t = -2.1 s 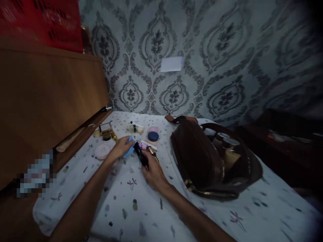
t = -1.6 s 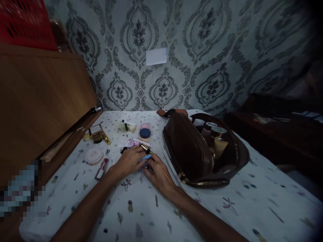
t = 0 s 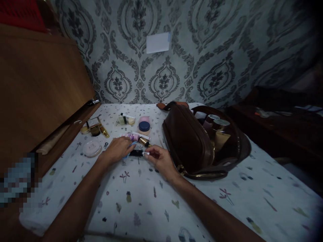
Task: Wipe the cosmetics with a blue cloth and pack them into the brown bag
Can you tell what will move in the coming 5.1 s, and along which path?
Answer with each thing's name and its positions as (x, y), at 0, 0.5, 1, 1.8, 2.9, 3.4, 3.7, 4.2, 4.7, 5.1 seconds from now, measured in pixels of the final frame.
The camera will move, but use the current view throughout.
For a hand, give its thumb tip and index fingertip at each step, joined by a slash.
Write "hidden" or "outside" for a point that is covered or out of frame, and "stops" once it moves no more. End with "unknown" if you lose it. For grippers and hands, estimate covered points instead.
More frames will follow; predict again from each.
blue cloth: (134, 145) (139, 150) (128, 155) (126, 160) (135, 153) (134, 152) (134, 151) (134, 150) (131, 149) (126, 144)
black cosmetic tube: (137, 153) (141, 154) (138, 152) (139, 155) (151, 166) (151, 166) (150, 165) (151, 164) (149, 166) (144, 149)
left hand: (134, 145)/(131, 149) (142, 147)/(142, 146) (136, 144)/(129, 153) (140, 156)/(134, 160) (143, 141)/(138, 149) (141, 138)/(140, 145) (141, 138)/(139, 145) (141, 137)/(137, 145) (138, 135)/(140, 141) (132, 130)/(132, 134)
right hand: (143, 155)/(145, 154) (142, 155)/(144, 155) (144, 153)/(145, 150) (146, 151)/(148, 147) (140, 158)/(143, 158) (144, 152)/(141, 157) (142, 156)/(144, 157) (142, 158)/(142, 156) (146, 153)/(142, 155) (148, 152)/(143, 150)

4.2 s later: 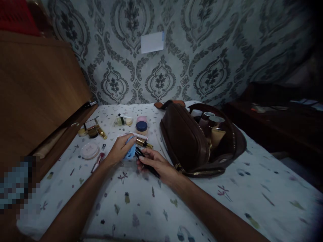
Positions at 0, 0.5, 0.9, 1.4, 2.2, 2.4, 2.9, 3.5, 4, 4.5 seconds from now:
blue cloth: (131, 151) (128, 149) (123, 144) (125, 147) (189, 157) (195, 165) hidden hidden hidden hidden
black cosmetic tube: (147, 163) (146, 165) (140, 149) (147, 141) (246, 126) (274, 130) (246, 140) (221, 149) (225, 150) (228, 149)
left hand: (137, 137)/(133, 145) (134, 135)/(137, 141) (128, 130)/(128, 134) (132, 132)/(130, 135) (204, 134)/(206, 133) (214, 147)/(215, 148) (196, 180)/(221, 173) (202, 180)/(218, 173) (197, 182)/(218, 173) (199, 183)/(218, 173)
right hand: (138, 158)/(139, 156) (142, 153)/(138, 155) (144, 152)/(140, 150) (150, 149)/(150, 137) (298, 113)/(273, 100) outside/(311, 96) (263, 132)/(246, 121) (228, 143)/(222, 139) (232, 142)/(225, 136) (237, 140)/(221, 130)

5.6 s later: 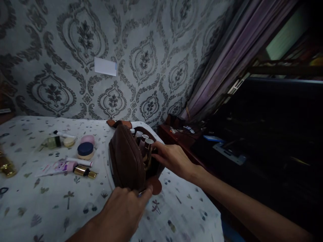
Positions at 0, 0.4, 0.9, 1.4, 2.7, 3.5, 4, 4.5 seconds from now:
left hand: (135, 207)/(150, 188) (136, 204)/(150, 189) (139, 206)/(148, 194) unknown
right hand: (154, 155)/(152, 149) (153, 155)/(151, 153) (155, 162)/(149, 158) (159, 171)/(150, 163) (158, 166)/(152, 163) (155, 157)/(153, 156) (156, 161)/(159, 163) (155, 155)/(155, 147)

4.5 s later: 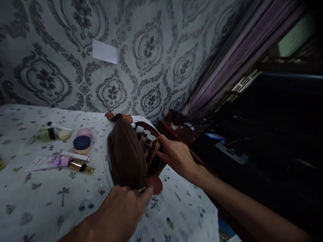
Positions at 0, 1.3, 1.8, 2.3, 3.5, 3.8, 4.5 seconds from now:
blue cloth: hidden (148, 211) (148, 203) (89, 188) (65, 174) (19, 173) (43, 190)
red lip gloss with silver cap: hidden hidden outside outside outside outside (50, 193)
left hand: (136, 205)/(150, 189) (135, 212)/(147, 187) (141, 205)/(152, 185) (88, 190)/(93, 184) (60, 173)/(64, 168) (10, 178)/(12, 174) (42, 180)/(56, 167)
right hand: (157, 151)/(157, 144) (164, 174)/(160, 183) (170, 192)/(159, 180) (120, 215)/(102, 209) (52, 204)/(70, 186) (59, 198)/(68, 192) (53, 215)/(55, 199)

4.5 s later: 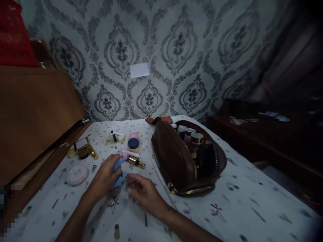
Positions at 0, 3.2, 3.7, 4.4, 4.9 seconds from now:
blue cloth: (119, 173) (119, 182) (122, 173) (119, 160) (119, 161)
red lip gloss with silver cap: (123, 176) (136, 183) (137, 174) stops
left hand: (118, 166)/(122, 160) (128, 166)/(125, 173) (128, 156)/(129, 165) (115, 163)/(121, 149) (117, 163)/(119, 154)
right hand: (127, 189)/(125, 181) (135, 183)/(137, 174) (138, 178)/(135, 173) (143, 174)/(137, 176) (143, 178)/(137, 174)

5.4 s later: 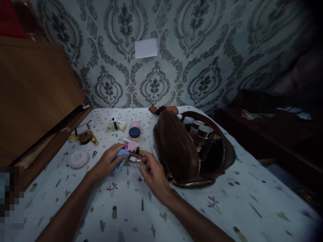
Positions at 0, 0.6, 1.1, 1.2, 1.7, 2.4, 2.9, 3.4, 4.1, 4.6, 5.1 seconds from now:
blue cloth: (122, 158) (126, 170) (122, 166) (125, 172) (127, 169) (120, 165) (122, 167) (121, 165) (122, 164) (122, 165) (120, 165)
pink and white tube: (131, 147) (136, 165) (139, 178) (142, 181) (141, 184) (136, 181) (137, 183) (137, 180) (136, 171) (135, 172) (136, 179)
left hand: (125, 154)/(129, 145) (135, 157)/(133, 160) (126, 151)/(130, 150) (130, 158)/(136, 159) (135, 159)/(130, 168) (128, 153)/(127, 163) (131, 156)/(128, 165) (128, 153)/(127, 162) (128, 151)/(126, 161) (129, 153)/(124, 163) (125, 151)/(130, 158)
right hand: (140, 165)/(139, 153) (135, 165)/(137, 155) (136, 164)/(133, 151) (137, 164)/(131, 155) (134, 168)/(132, 155) unknown

